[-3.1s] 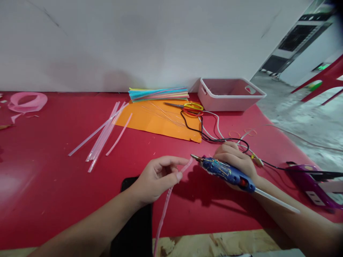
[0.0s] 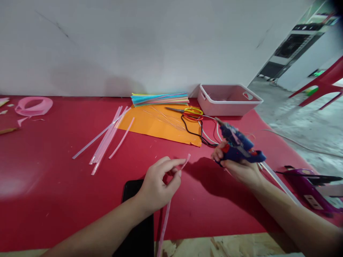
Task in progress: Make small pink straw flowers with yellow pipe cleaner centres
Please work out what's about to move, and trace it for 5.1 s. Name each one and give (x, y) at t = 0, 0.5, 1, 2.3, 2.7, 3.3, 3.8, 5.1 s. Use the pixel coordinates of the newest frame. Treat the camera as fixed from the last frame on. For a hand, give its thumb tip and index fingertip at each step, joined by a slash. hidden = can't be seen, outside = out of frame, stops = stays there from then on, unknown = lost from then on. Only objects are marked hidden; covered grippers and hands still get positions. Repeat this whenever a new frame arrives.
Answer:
blue hot glue gun: (238, 143) (233, 177) hidden (241, 157) (226, 180) (231, 182) (232, 183) (229, 184)
long pink straw: (168, 207) (168, 207) (167, 214) (172, 213) (171, 206) (173, 205) (172, 205) (170, 205)
left hand: (179, 172)/(185, 162) (178, 173)/(184, 163) (185, 181)/(191, 169) (188, 181)/(190, 183) (184, 177)/(188, 171) (188, 180)/(195, 174) (186, 180)/(195, 174) (184, 179)/(193, 170)
right hand: (220, 159)/(218, 157) (217, 174)/(217, 173) unknown

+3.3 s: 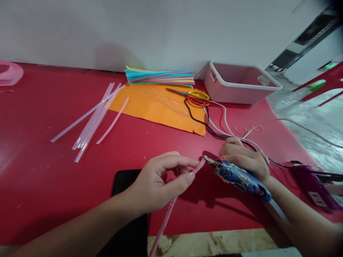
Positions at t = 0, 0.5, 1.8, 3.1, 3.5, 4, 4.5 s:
blue hot glue gun: (240, 178) (241, 179) (239, 180) (232, 178) (233, 178) (239, 170) (227, 177)
left hand: (191, 175)/(200, 169) (189, 175)/(200, 168) (187, 173)/(198, 164) (186, 167)/(195, 159) (185, 167)/(195, 160) (186, 165)/(191, 155) (189, 166)/(181, 158)
right hand: (223, 167)/(218, 168) (224, 169)/(219, 168) (222, 169)/(217, 168) (218, 169)/(213, 167) (219, 168)/(213, 166) (223, 161)/(217, 161) (215, 171)/(209, 166)

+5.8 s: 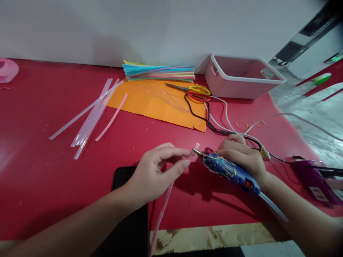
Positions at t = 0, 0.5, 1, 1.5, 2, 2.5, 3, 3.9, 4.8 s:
blue hot glue gun: (229, 171) (212, 140) (205, 141) (205, 141) (206, 142) (214, 140) (234, 163) (237, 165) (223, 150)
long pink straw: (167, 198) (166, 198) (161, 216) (164, 216) (170, 199) (172, 196) (172, 196) stops
left hand: (188, 162)/(194, 156) (185, 162)/(189, 155) (189, 176)/(185, 185) (199, 177)/(196, 174) (194, 167)/(191, 175) (191, 159)/(191, 162) (192, 161)/(193, 158) (191, 162)/(194, 153) (188, 161)/(191, 155)
right hand: (219, 163)/(213, 160) (219, 149)/(212, 137) (213, 170)/(209, 152) (214, 174)/(212, 173) (219, 151)/(209, 140) (221, 150)/(217, 139) (223, 164)/(220, 157) (224, 163)/(222, 158) (221, 151)/(219, 144)

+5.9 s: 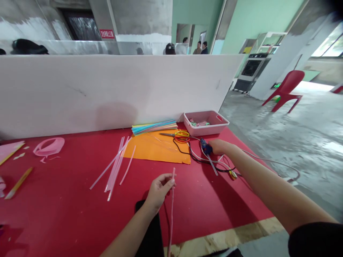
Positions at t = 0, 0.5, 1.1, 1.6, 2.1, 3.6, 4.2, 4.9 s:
blue hot glue gun: (206, 148) (208, 148) (210, 147) hidden hidden (213, 148) stops
long pink straw: (172, 211) (172, 205) (173, 202) (173, 201) (171, 203) (180, 219) (181, 221) (167, 241)
red and yellow scissors: (176, 136) (176, 136) (176, 136) (176, 136) (175, 135) (215, 200) (216, 200) (219, 201)
left hand: (175, 179)/(174, 176) (174, 178)/(173, 175) (173, 177)/(173, 175) (173, 177)/(173, 177) (172, 178)/(172, 177) (182, 188)/(176, 186) (183, 189)/(177, 187) (183, 208)/(180, 205)
right hand: (208, 151)/(209, 147) (210, 152)/(210, 148) (212, 152)/(212, 148) (183, 140)/(183, 136) (178, 140)/(179, 136) (211, 209)/(223, 217) (212, 211)/(228, 215) (213, 205)/(232, 221)

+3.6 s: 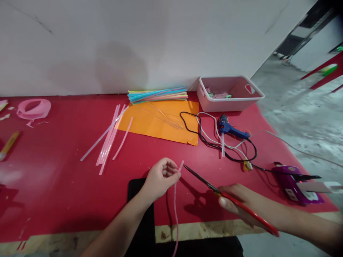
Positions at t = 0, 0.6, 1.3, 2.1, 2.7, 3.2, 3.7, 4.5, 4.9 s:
long pink straw: (175, 207) (176, 210) (157, 230) (165, 201) (157, 204) (157, 205) stops
red and yellow scissors: (221, 193) (222, 195) (229, 203) (212, 197) (209, 200) (209, 200) (209, 203) stops
left hand: (181, 174)/(174, 170) (182, 175)/(176, 171) (181, 200)/(177, 192) (182, 166)/(178, 171) (181, 173)/(179, 177) (182, 171)/(179, 177) (182, 173)/(178, 178) stops
right hand: (214, 203)/(226, 211) (215, 206)/(233, 211) (218, 200)/(236, 217) (207, 202)/(220, 210) (208, 205)/(218, 219) (205, 204)/(210, 209) (200, 207)/(214, 215) (200, 207)/(210, 217) (199, 206)/(213, 218)

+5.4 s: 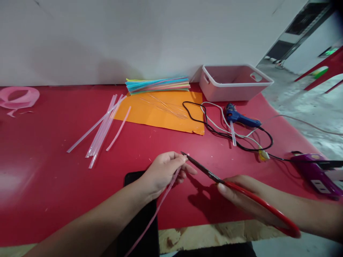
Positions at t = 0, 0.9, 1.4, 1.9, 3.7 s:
long pink straw: (159, 206) (157, 198) (161, 202) (165, 210) (154, 208)
red and yellow scissors: (223, 183) (207, 146) (207, 135) (213, 140) hidden
small pink straw offcut: hidden (185, 165) (182, 150) stops
left hand: (186, 156)/(184, 164) (163, 138)/(163, 141) (181, 148)/(177, 153) (194, 164)/(188, 166) (186, 161)/(181, 168)
right hand: (216, 189)/(227, 201) (201, 168)/(203, 165) (193, 153)/(196, 155) (194, 164)/(200, 157) unknown

